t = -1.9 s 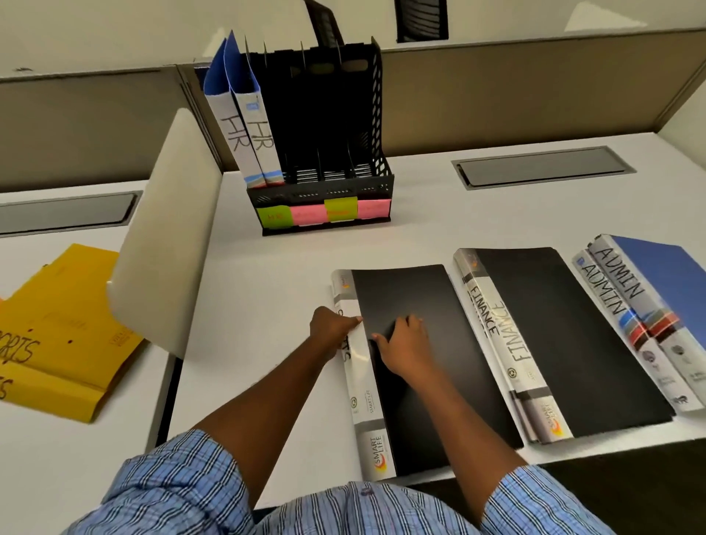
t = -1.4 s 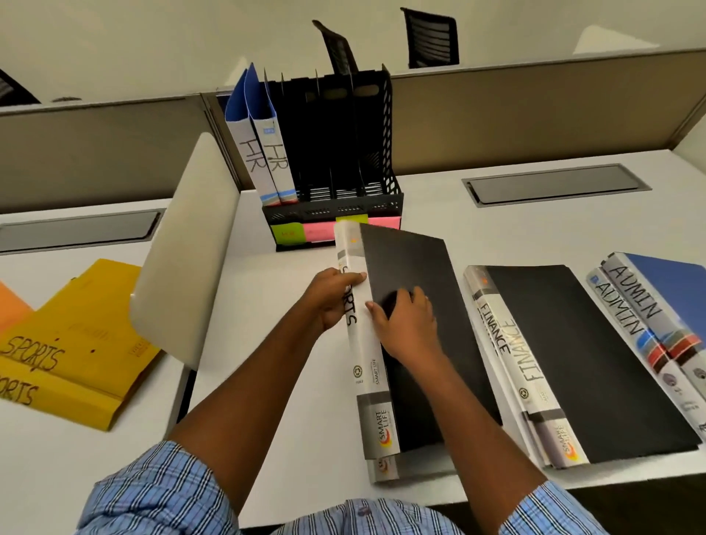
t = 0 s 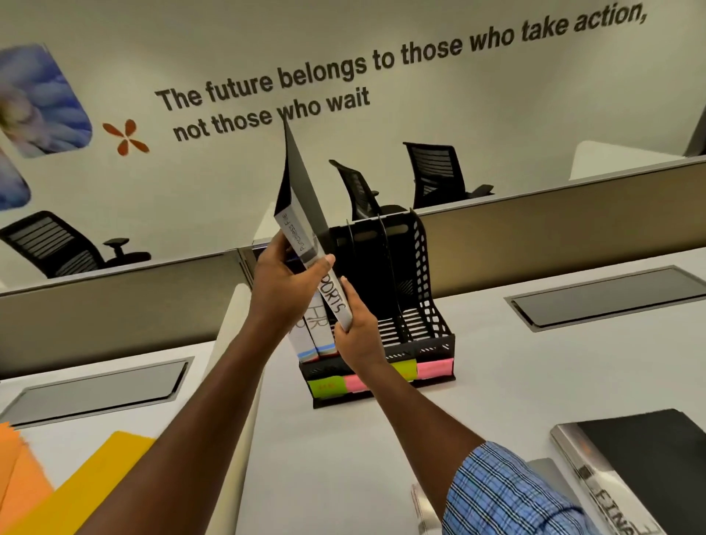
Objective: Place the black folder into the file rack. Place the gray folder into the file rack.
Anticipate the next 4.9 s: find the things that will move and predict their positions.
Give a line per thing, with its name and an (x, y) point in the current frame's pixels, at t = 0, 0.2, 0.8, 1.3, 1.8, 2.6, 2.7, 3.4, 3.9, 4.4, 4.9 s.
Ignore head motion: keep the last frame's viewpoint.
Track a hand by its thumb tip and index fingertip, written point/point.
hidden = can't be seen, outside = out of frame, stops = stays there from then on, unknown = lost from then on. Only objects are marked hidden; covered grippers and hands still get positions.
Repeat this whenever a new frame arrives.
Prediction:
black SPORTS folder: (312, 232) (309, 234) (329, 273) (331, 285) (330, 289) (336, 308) stops
gray SPORTS folder: (546, 480) (546, 480) (546, 480) (546, 480) (546, 480) (546, 480) (546, 480) outside outside (418, 314) (326, 208)
left hand: (330, 256)/(311, 236) (323, 252)/(304, 233) (322, 273)/(296, 228) (325, 282)/(309, 241) (321, 293)/(300, 259) (406, 469)/(384, 462) (415, 496)/(406, 510) (458, 524)/(444, 528) (450, 484)/(442, 473) (368, 299)/(350, 288) (328, 235)/(297, 226)
right hand: (334, 321)/(346, 279) (327, 312)/(340, 277) (342, 338)/(344, 319) (337, 351)/(344, 326) (348, 353)/(371, 314) (418, 466)/(442, 439) (440, 499)/(463, 472) outside/(486, 526) (464, 514)/(478, 481) (393, 423)/(434, 361) (347, 322)/(360, 267)

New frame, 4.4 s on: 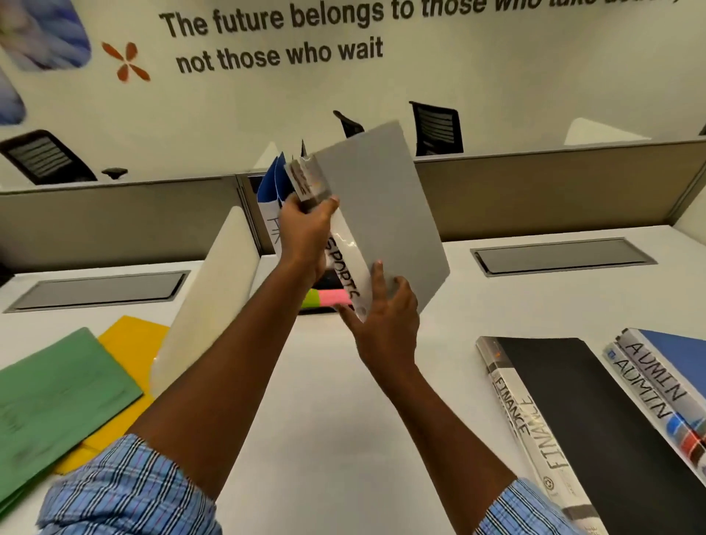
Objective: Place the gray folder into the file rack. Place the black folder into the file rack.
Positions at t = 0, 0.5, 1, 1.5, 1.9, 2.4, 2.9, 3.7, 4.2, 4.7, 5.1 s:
gray SPORTS folder: (375, 221) (310, 123) (308, 135) (316, 179) (328, 201) (327, 214) (337, 227) stops
black FINANCE folder: (590, 436) (590, 436) (590, 436) (590, 436) (590, 436) (590, 436) (590, 436) (590, 436) (590, 436) (623, 450) (611, 438)
left hand: (334, 196)/(322, 187) (307, 137)/(284, 127) (322, 166)/(284, 110) (327, 182)/(310, 137) (332, 203)/(313, 162) (330, 207)/(310, 162) (308, 256)/(294, 236) (392, 381)/(391, 383) (488, 418)/(483, 427) (534, 421)/(520, 424) (556, 415)/(532, 404)
right hand: (344, 296)/(382, 257) (322, 228)/(335, 182) (320, 237)/(326, 193) (333, 264)/(332, 226) (330, 272)/(337, 251) (330, 266)/(340, 248) (335, 282)/(345, 257) (421, 383)/(440, 367) (525, 441)/(564, 408) (541, 487)/(564, 430) (537, 464)/(554, 415)

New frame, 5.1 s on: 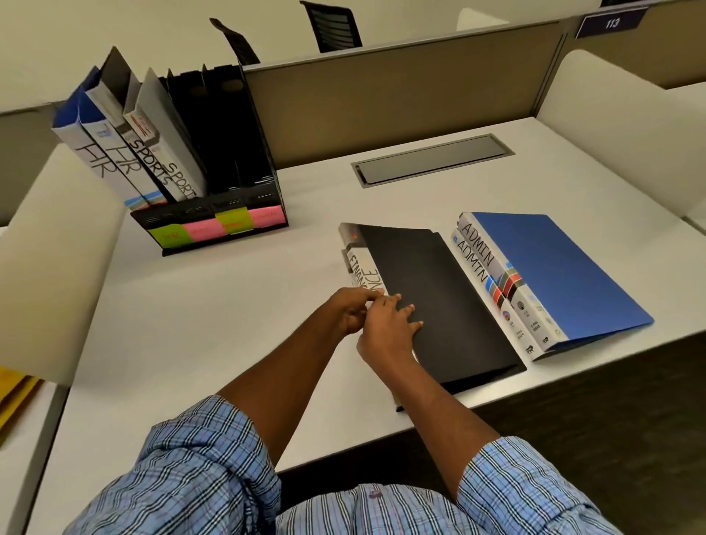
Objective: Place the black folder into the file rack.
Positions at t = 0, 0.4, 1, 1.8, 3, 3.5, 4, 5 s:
black FINANCE folder: (425, 303) (400, 270) (252, 157) (132, 66) (170, 107) (186, 130) (189, 130) (179, 126)
left hand: (383, 294)/(373, 291) (355, 264)/(347, 255) (173, 153)/(171, 148) (72, 70)/(53, 70) (129, 60)/(92, 15) (169, 103)/(126, 57) (152, 98)/(118, 58) (234, 263)/(240, 277)
right hand: (369, 337)/(386, 296) (349, 300)/(377, 257) (220, 244)/(240, 215) (176, 176)/(185, 125) (194, 184)/(211, 164) (194, 191)/(213, 176) (200, 193)/(226, 171) (246, 275)/(262, 254)

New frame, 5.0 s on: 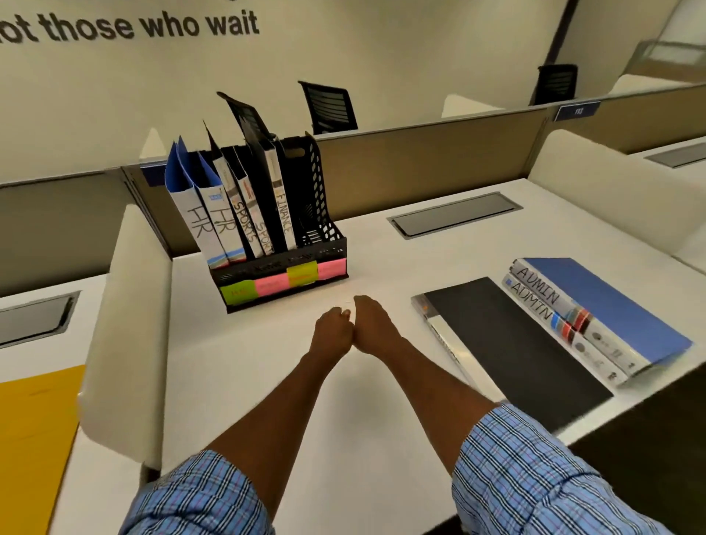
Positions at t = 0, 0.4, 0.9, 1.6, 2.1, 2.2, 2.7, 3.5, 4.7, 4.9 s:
black FINANCE folder: (513, 347) (513, 347) (513, 347) (477, 346) (409, 278) (393, 250) (317, 174) (282, 142) (271, 169) (269, 178)
left hand: (343, 314)/(347, 327) (392, 329)/(389, 349) (451, 338)/(449, 354) (474, 338)/(460, 341) (415, 281)/(399, 277) (399, 264)/(386, 259) (328, 205)/(315, 194) (308, 75)/(271, 57) (272, 122)/(257, 103) (271, 137)/(253, 123)
right hand: (349, 325)/(358, 304) (411, 331)/(425, 315) (504, 348)/(505, 342) (487, 341)/(492, 329) (429, 301)/(438, 284) (412, 290)/(422, 271) (319, 257)/(340, 212) (296, 239)/(297, 192) (276, 236)/(281, 203) (278, 241)/(278, 213)

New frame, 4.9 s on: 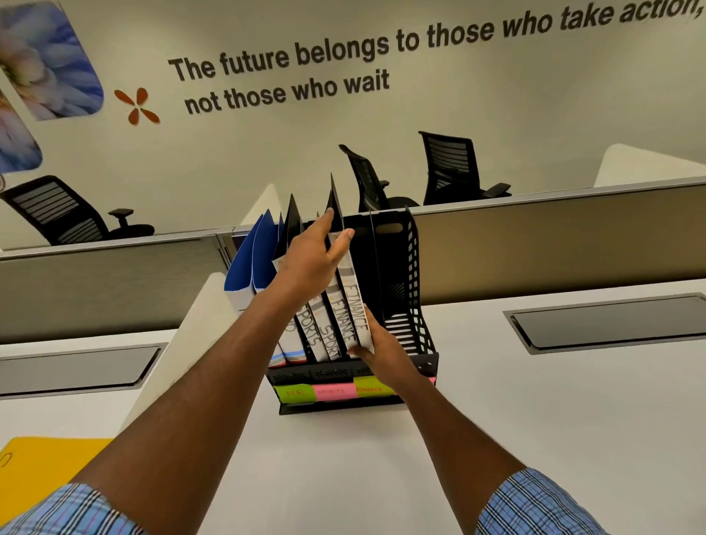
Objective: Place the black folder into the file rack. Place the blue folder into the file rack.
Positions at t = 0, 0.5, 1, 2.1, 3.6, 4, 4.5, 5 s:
black FINANCE folder: (347, 274) (356, 290) (367, 289) (382, 313) stops
left hand: (350, 234)/(335, 212) (355, 250)/(342, 222) (354, 308)/(335, 269) outside outside outside outside outside
right hand: (348, 349)/(356, 310) (344, 361)/(370, 320) (360, 365)/(385, 322) outside outside outside outside outside

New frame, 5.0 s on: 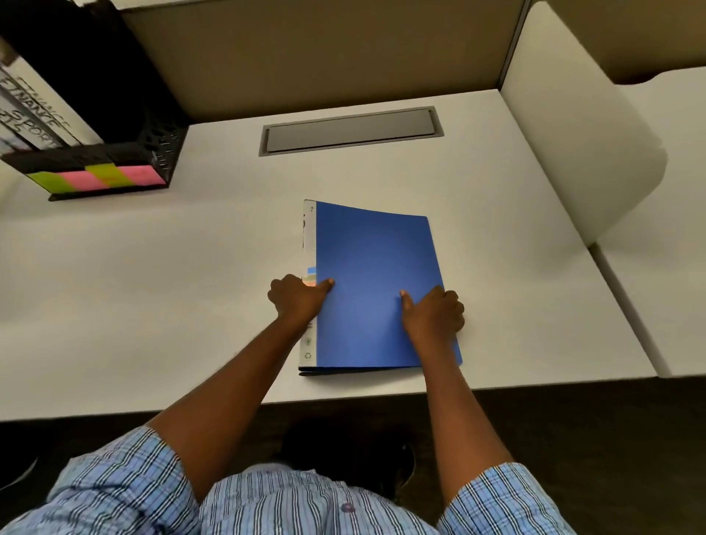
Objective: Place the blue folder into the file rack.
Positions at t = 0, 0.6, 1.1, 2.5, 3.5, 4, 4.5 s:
blue ADMIN folder: (375, 287) (360, 281) (218, 308) outside outside outside (18, 35)
left hand: (331, 276)/(311, 288) (317, 275)/(319, 270) (169, 303)/(185, 293) outside outside outside outside
right hand: (406, 290)/(439, 293) (410, 273)/(443, 287) (293, 286)/(334, 297) outside/(24, 123) (39, 111)/(20, 59) (69, 123)/(87, 96) (72, 126)/(87, 106)

